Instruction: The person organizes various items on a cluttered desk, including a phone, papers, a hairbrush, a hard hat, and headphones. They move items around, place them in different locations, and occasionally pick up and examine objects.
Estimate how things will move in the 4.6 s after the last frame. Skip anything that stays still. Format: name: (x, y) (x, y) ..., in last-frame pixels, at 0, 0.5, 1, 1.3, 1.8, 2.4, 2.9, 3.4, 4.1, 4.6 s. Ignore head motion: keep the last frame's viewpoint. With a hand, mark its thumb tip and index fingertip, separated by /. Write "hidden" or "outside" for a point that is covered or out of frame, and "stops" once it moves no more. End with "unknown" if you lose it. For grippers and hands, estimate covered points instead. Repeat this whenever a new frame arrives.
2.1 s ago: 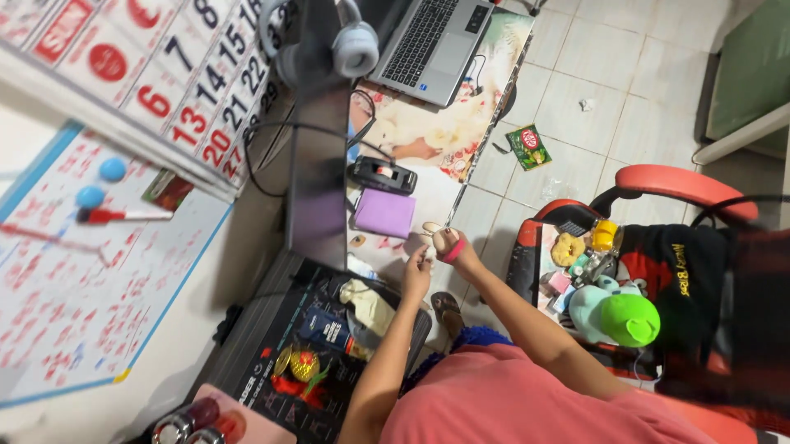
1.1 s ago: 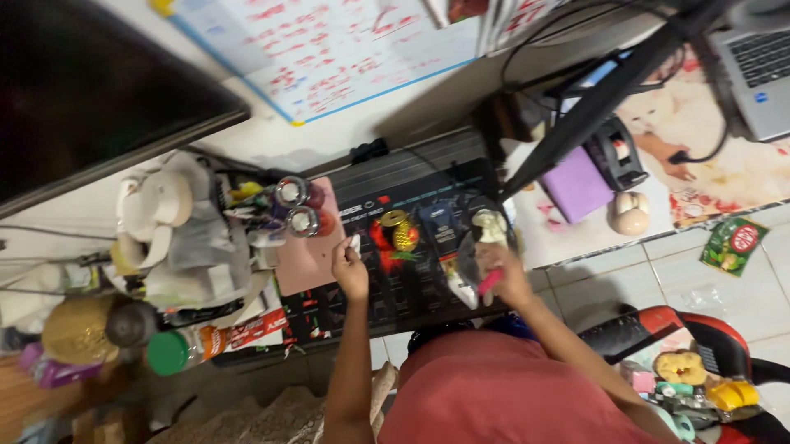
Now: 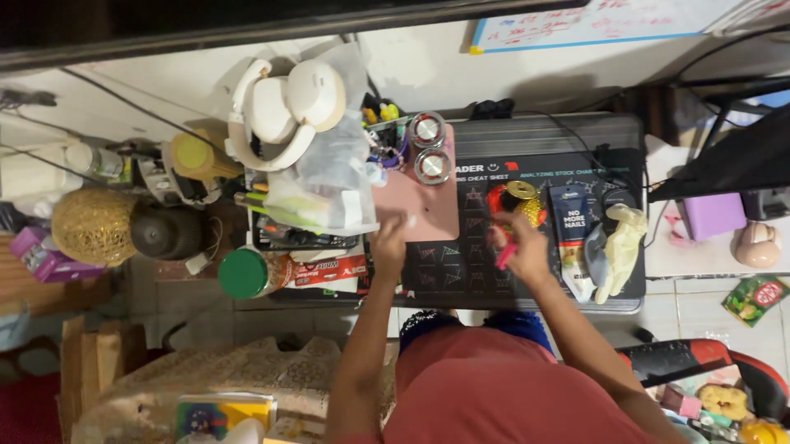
small white item: (409, 222) (387, 255) (314, 247) hidden hidden hidden hidden hidden hidden hidden
pink ring band: (505, 254) (422, 247) (412, 236) (411, 240) (400, 277) (436, 281) (538, 268) (710, 325) (617, 275) (607, 265)
left hand: (404, 233)/(408, 223) (382, 266)/(387, 253) (319, 254)/(319, 246) (364, 270)/(352, 258) (347, 281)/(346, 279) (420, 278)/(420, 269) (538, 262)/(538, 257) (684, 304)/(692, 291) (591, 248)/(588, 235) (568, 242)/(551, 223)
right hand: (492, 230)/(498, 216) (427, 243)/(412, 228) (416, 234)/(405, 225) (416, 240)/(405, 230) (400, 276)/(382, 268) (432, 286)/(422, 280) (529, 260)/(525, 253) (718, 318)/(714, 313) (623, 272)/(632, 249) (603, 259)/(624, 232)

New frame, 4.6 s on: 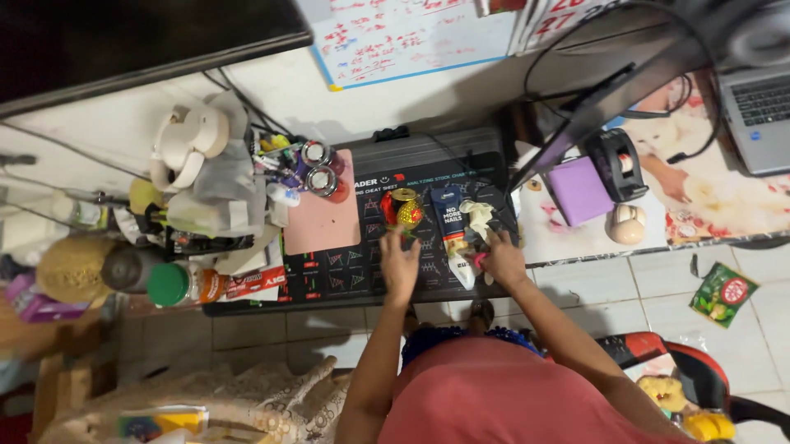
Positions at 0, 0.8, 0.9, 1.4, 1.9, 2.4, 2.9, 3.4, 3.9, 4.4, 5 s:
cream white headphones: (189, 146) (189, 146) (189, 146) (189, 146) (189, 146) (165, 140) (301, 183) (441, 223) (554, 115) (566, 83) (582, 117)
gold pineapple ornament with red tassel: (406, 213) (295, 240) (285, 232) (289, 220) (300, 219) stops
No More Nails tube and rubber glove bunch: (465, 231) (392, 240) (359, 243) (317, 244) (331, 251) stops
pink ring band: (480, 260) (403, 263) (376, 264) (336, 253) (333, 239) (325, 235) (381, 216) (485, 259) (597, 205) (598, 169) (608, 181)
left hand: (422, 241)/(403, 225) (297, 246)/(271, 235) (287, 236)/(262, 229) (274, 247)/(259, 237) (174, 204)/(166, 193) (151, 179)/(146, 165) (216, 228)/(225, 219) (371, 256)/(396, 260) (536, 56)/(554, 20) outside (580, 56)/(593, 27)
right hand: (475, 255)/(490, 229) (390, 252)/(399, 241) (361, 253)/(365, 245) (320, 245)/(337, 227) (314, 231)/(329, 213) (306, 221)/(317, 210) (375, 179)/(334, 197) (483, 231)/(476, 194) (618, 167)/(623, 142) (593, 133)/(585, 138) (590, 159)/(613, 144)

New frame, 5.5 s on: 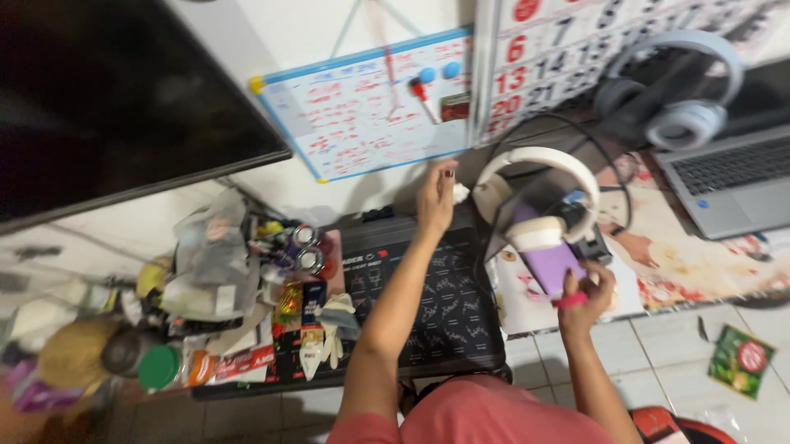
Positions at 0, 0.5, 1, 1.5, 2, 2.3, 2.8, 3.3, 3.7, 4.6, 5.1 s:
grey plush doll: (212, 244) (212, 244) (210, 235) (223, 221) (217, 212) (214, 221) (213, 215) (232, 238) (351, 275) (534, 331) (679, 294)
translucent plastic bag: (212, 259) (212, 259) (215, 244) (172, 227) (185, 218) (192, 223) (183, 219) (157, 222) (199, 240) stops
pink ring band: (569, 300) (398, 305) (272, 266) (232, 235) (223, 233) (234, 225) (217, 235) (271, 257) (386, 307) (521, 359) (637, 317)
left hand: (452, 177)/(454, 164) (281, 263)/(285, 257) (180, 290)/(169, 275) (111, 264)/(110, 261) (159, 255)/(158, 253) (166, 255)/(167, 252) (184, 247)/(185, 234) (169, 234)/(166, 221) (334, 253)/(342, 245) (518, 347)/(519, 322) (631, 296)/(637, 284)
right hand: (562, 267)/(581, 261) (371, 289)/(365, 281) (251, 251)/(259, 239) (219, 223)/(246, 215) (217, 228)/(239, 209) (228, 223)/(243, 212) (215, 236)/(228, 232) (255, 257)/(265, 253) (371, 295)/(389, 301) (505, 339)/(553, 346) (629, 298)/(675, 295)

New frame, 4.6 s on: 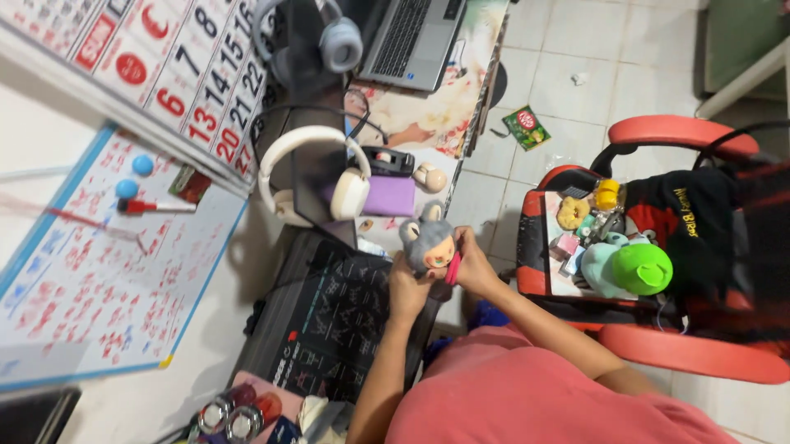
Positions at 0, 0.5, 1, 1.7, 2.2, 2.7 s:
grey plush doll: (431, 247) (461, 114) (394, 70) (384, 77) (390, 69) (379, 75)
pink ring band: (453, 268) (467, 159) (421, 95) (401, 89) (421, 91) (445, 165)
left hand: (440, 265)/(422, 252) (450, 153)/(444, 143) (411, 95)/(398, 92) (397, 100)/(381, 105) (404, 100)/(382, 107) (405, 144)/(402, 136)
right hand: (431, 272)/(456, 235) (450, 155)/(463, 124) (411, 97)/(404, 61) (404, 82)/(393, 73) (423, 84)/(410, 73) (443, 164)/(439, 170)

